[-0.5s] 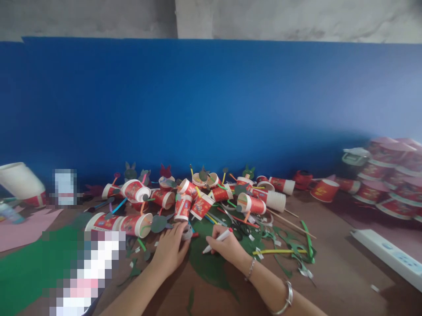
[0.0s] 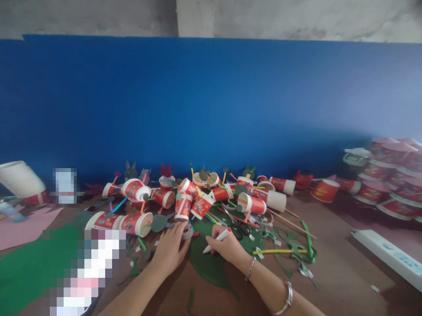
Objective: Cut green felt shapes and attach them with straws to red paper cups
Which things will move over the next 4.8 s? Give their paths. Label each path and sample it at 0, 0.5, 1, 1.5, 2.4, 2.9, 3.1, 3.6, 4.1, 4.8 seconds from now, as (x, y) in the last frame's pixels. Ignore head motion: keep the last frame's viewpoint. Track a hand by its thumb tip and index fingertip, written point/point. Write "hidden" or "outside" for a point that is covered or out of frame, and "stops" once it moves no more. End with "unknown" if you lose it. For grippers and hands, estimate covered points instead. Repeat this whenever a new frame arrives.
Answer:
right hand: (208, 239)/(214, 242) (208, 235)/(214, 240) (209, 236)/(215, 240) (210, 239)/(215, 242) (208, 236)/(215, 240) (208, 237)/(215, 241) (207, 237)/(214, 240) (213, 232)/(219, 237) stops

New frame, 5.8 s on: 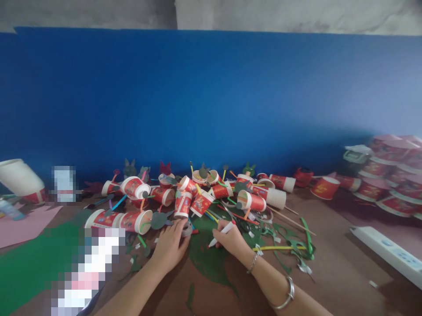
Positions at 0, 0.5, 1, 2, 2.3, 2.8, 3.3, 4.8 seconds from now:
white marker with red end: (222, 233) (222, 233) (222, 232) (223, 227) (222, 224) (214, 243) stops
right hand: (214, 232)/(220, 236) (213, 232)/(220, 235) (213, 229)/(219, 234) (217, 217)/(219, 228) (214, 217)/(216, 226) (204, 241)/(210, 245) stops

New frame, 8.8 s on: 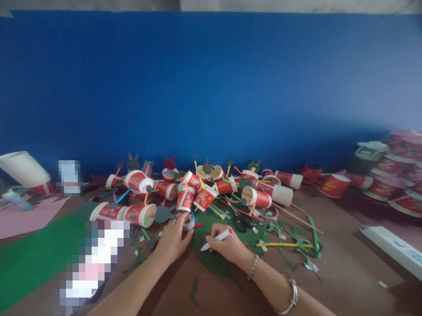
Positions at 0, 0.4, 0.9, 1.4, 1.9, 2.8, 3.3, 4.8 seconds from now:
white marker with red end: (217, 240) (217, 240) (218, 240) (221, 231) (217, 236) (210, 226) (210, 231) (210, 231)
right hand: (207, 238)/(213, 243) (207, 239)/(213, 243) (208, 238)/(214, 243) (211, 227)/(219, 235) (207, 233)/(213, 238) (200, 223)/(207, 228) (199, 228)/(206, 233) (200, 228)/(206, 233)

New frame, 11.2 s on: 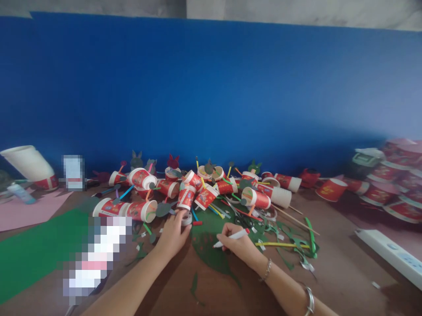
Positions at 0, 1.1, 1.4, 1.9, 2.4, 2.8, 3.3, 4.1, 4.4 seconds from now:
white marker with red end: (231, 238) (230, 247) (232, 248) (232, 239) (229, 244) (228, 246) (227, 245) (230, 244) (231, 244)
right hand: (218, 235)/(224, 241) (218, 235)/(216, 249) (218, 238)/(216, 254) (221, 236)/(226, 241) (218, 241)/(224, 246) (217, 243)/(222, 248) (217, 242)/(222, 247) (221, 242)/(225, 245) (222, 243)/(226, 246)

